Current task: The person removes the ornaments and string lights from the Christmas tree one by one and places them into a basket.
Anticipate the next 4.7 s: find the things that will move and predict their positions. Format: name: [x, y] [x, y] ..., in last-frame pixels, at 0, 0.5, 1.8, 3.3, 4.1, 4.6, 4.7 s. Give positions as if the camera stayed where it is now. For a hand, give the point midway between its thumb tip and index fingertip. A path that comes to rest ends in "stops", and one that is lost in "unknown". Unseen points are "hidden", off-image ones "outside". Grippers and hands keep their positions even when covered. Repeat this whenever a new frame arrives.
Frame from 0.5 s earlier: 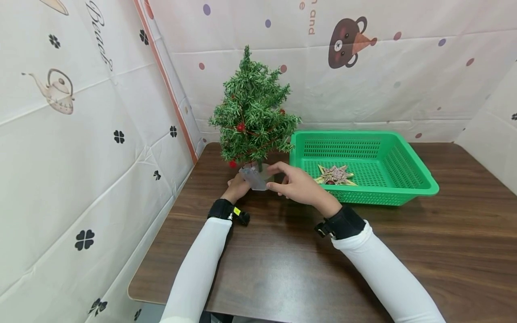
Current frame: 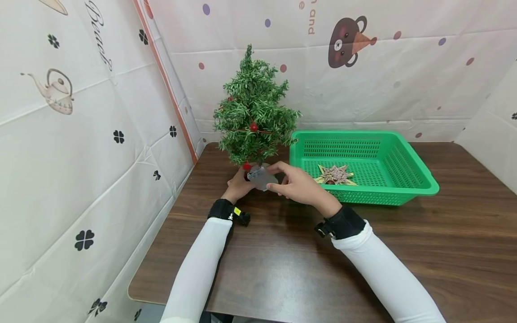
red string lights with clear battery box: [261, 178] [262, 177] [264, 179] [269, 186] [271, 188] stops

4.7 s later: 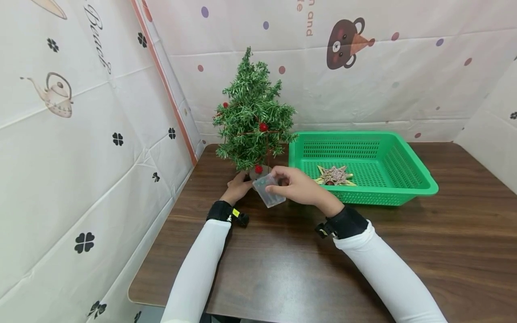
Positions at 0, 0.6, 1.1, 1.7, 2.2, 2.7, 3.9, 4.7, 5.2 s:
red string lights with clear battery box: [270, 191] [274, 181] [280, 174] [295, 162] [317, 148] [335, 134] [355, 127] [361, 123] [364, 123]
left hand: [256, 172] [257, 170] [257, 183] [257, 170] [256, 172] [255, 175] [250, 173] [254, 175] unknown
right hand: [271, 188] [275, 178] [281, 170] [296, 157] [317, 138] [337, 124] [354, 115] [362, 104] [369, 101]

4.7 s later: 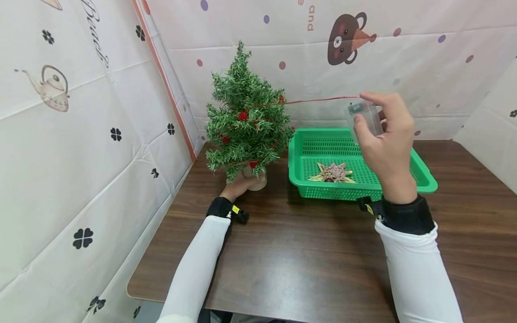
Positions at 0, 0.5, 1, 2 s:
red string lights with clear battery box: [364, 120] [368, 119] [373, 118] [384, 122]
right hand: [365, 100] [373, 97] [381, 95] [397, 96]

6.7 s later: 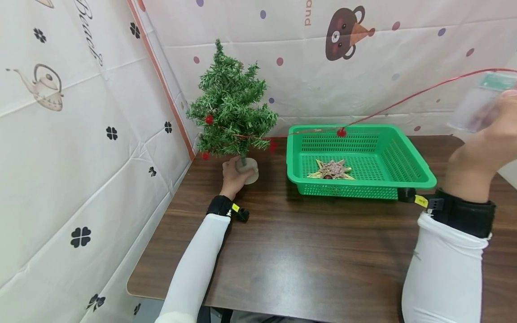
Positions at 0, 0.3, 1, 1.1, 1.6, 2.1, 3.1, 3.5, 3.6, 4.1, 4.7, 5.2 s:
red string lights with clear battery box: hidden hidden [425, 125] [413, 132] [390, 155] [380, 168] [371, 172] [366, 175] [366, 175] [371, 175] [297, 165] [305, 140]

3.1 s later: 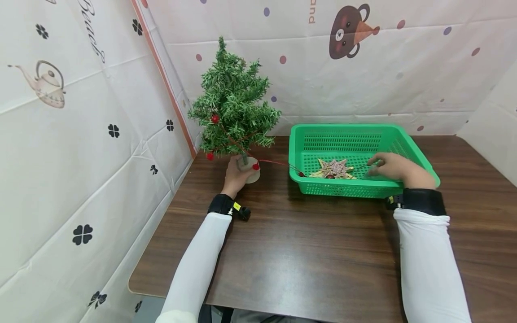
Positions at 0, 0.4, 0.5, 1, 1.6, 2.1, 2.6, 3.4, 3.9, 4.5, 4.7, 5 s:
red string lights with clear battery box: [373, 172] [369, 175] [369, 175] [374, 175] [299, 165] [308, 139] [337, 128] [341, 110] [350, 114] [355, 117] [354, 120] [358, 121]
right hand: [374, 168] [366, 169] [363, 168] [309, 162] [299, 167] [312, 145] [343, 133] [364, 114] [378, 113] [401, 114] [402, 115] [410, 114]

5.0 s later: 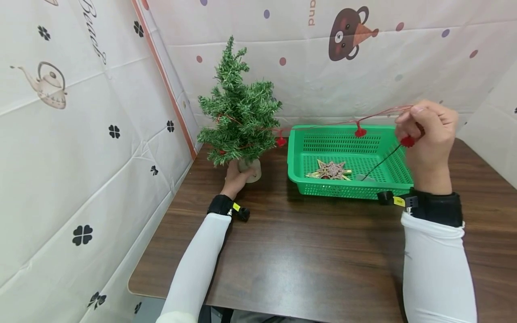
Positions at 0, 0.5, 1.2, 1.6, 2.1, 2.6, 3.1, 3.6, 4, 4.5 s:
red string lights with clear battery box: [359, 121] [360, 118] [354, 110] [353, 110] [355, 111] [349, 120] [340, 152] [329, 170] [311, 171] [311, 171]
right hand: [411, 114] [429, 109] [425, 104] [432, 103] [442, 105] [414, 116] [356, 152] [343, 173] [335, 163] [299, 139]

